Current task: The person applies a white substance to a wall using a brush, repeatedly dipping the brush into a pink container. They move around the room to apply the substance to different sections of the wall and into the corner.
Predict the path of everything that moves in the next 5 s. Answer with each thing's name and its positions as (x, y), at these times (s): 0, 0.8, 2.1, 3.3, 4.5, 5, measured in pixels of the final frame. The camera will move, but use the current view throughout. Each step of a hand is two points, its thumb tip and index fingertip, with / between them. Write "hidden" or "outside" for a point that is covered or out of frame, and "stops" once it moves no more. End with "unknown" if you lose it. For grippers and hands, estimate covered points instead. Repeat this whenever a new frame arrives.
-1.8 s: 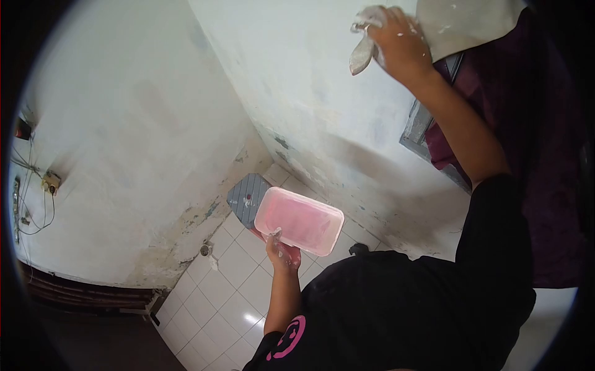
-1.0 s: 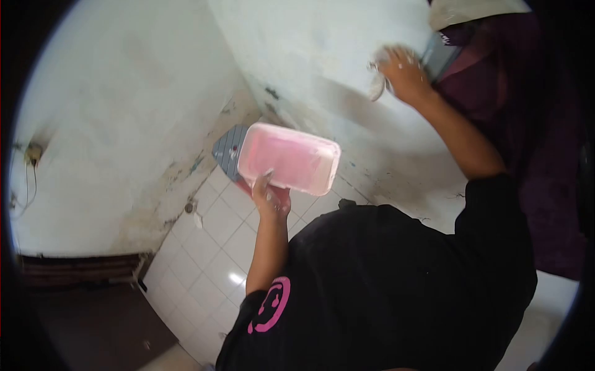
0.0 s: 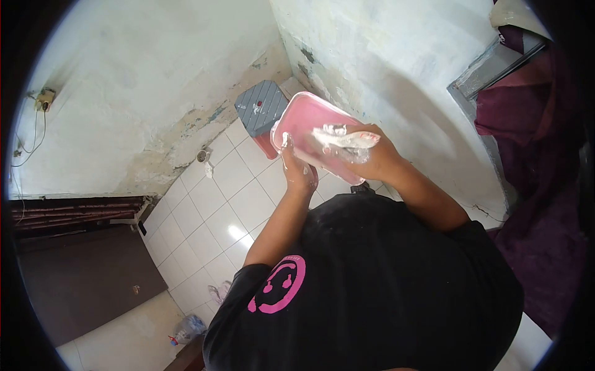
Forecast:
pink plastic container: (314, 135) (314, 126) (314, 128) (305, 123) (337, 81) (335, 79)
white-coated paintbrush: (342, 140) (375, 130) (371, 136) (392, 124) hidden hidden
left hand: (286, 135)/(296, 122) (275, 128)/(271, 116) (311, 145)/(267, 126) (280, 133)/(255, 115) (301, 75)/(302, 65) (300, 74)/(301, 63)
right hand: (329, 153)/(324, 137) (365, 138)/(361, 126) (356, 144)/(359, 134) (418, 118)/(399, 101) unknown

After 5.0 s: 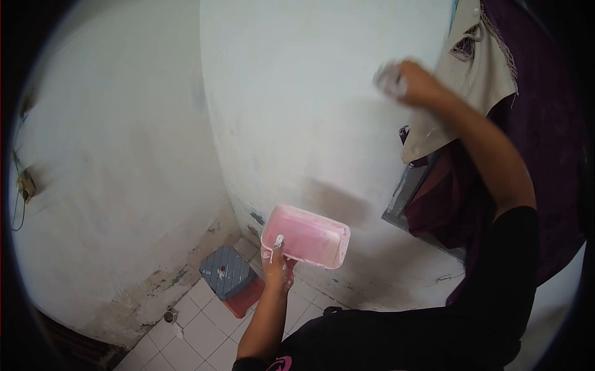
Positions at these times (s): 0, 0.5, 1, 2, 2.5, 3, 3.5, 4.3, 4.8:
pink plastic container: (306, 237) (310, 240) (312, 238) (307, 258) (297, 284) (292, 290) (287, 296) (328, 310) (376, 305)
white-coated paintbrush: (390, 80) (382, 60) (391, 39) (343, 183) (362, 198) (371, 200) (338, 272) (355, 315) (397, 299)
left hand: (282, 239)/(278, 229) (284, 241)/(281, 231) (283, 240)/(281, 230) (280, 264)/(281, 256) (279, 289)/(275, 282) (274, 294)/(274, 288) (267, 302)/(272, 296) (315, 323)/(315, 316) (371, 318)/(362, 310)
right hand: (390, 84)/(383, 79) (385, 69)/(374, 58) (394, 48)/(383, 35) (348, 183)/(342, 180) (361, 203)/(353, 196) (369, 205)/(362, 199) (339, 260)/(333, 262) (355, 316)/(352, 314) (401, 300)/(397, 299)

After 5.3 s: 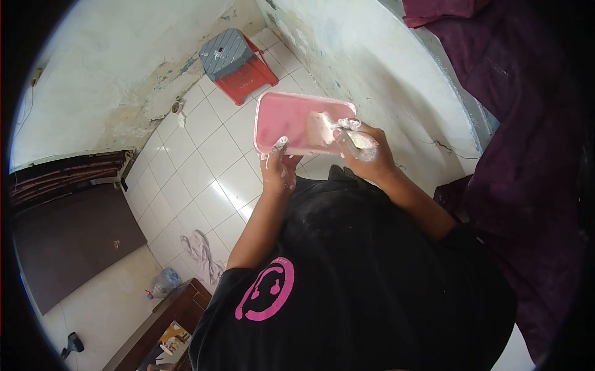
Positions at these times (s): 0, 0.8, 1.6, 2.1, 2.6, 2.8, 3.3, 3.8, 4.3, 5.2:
pink plastic container: (303, 124) (243, 106) (173, 90) (159, 45) (133, 49) (128, 60) (110, 85) (102, 93) (102, 90) (104, 74)
white-coated paintbrush: (340, 134) (297, 97) (183, 79) (166, 35) (164, 15) (152, 28) (115, 71) (99, 96) (105, 70) (123, 6)
left hand: (281, 139)/(284, 126) (216, 123)/(228, 113) (157, 106)/(165, 97) (144, 58)/(152, 55) (122, 61)/(129, 60) (117, 72)/(124, 70) (102, 99)/(104, 96) (95, 106)/(98, 99) (93, 100)/(101, 96) (93, 82)/(99, 76)
right hand: (338, 136)/(339, 131) (305, 95)/(306, 97) (181, 77)/(187, 75) (167, 37)/(168, 32) outside/(170, 5) (166, 9)/(155, 20) (115, 69)/(118, 68) (100, 97)/(100, 95) (106, 56)/(108, 62) (122, 4)/(128, 1)

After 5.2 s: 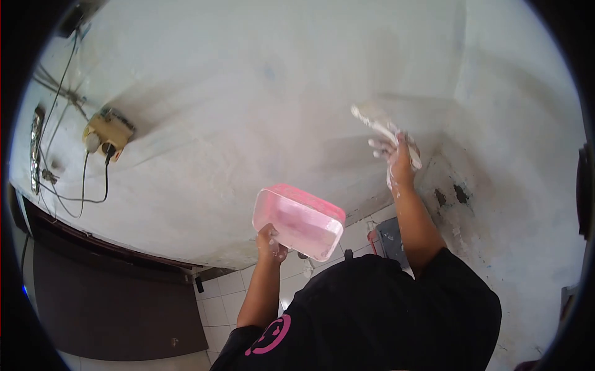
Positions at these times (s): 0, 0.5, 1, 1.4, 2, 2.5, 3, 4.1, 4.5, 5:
pink plastic container: (299, 222) (295, 205) (303, 192) (302, 199) (279, 222) (238, 255) (224, 259) (260, 230) (256, 233) (255, 244)
white-coated paintbrush: (387, 131) (366, 131) (353, 105) (362, 89) (356, 134) (324, 181) (285, 179) (311, 104) (317, 145) (325, 182)
left hand: (276, 227)/(283, 217) (272, 216)/(279, 202) (280, 200)/(289, 192) (283, 212)/(289, 204) (270, 238)/(270, 226) (221, 267)/(226, 253) (213, 273)/(217, 258) (247, 244)/(250, 234) (243, 246)/(247, 238) (245, 255)/(246, 250)
right hand: (399, 132)/(391, 125) (364, 134)/(362, 132) (355, 114)/(353, 112) (356, 97)/(361, 94) (356, 137)/(355, 134) (322, 175)/(324, 174) (282, 181)/(285, 176) (309, 113)/(308, 113) (314, 144)/(317, 146) (327, 178)/(321, 180)

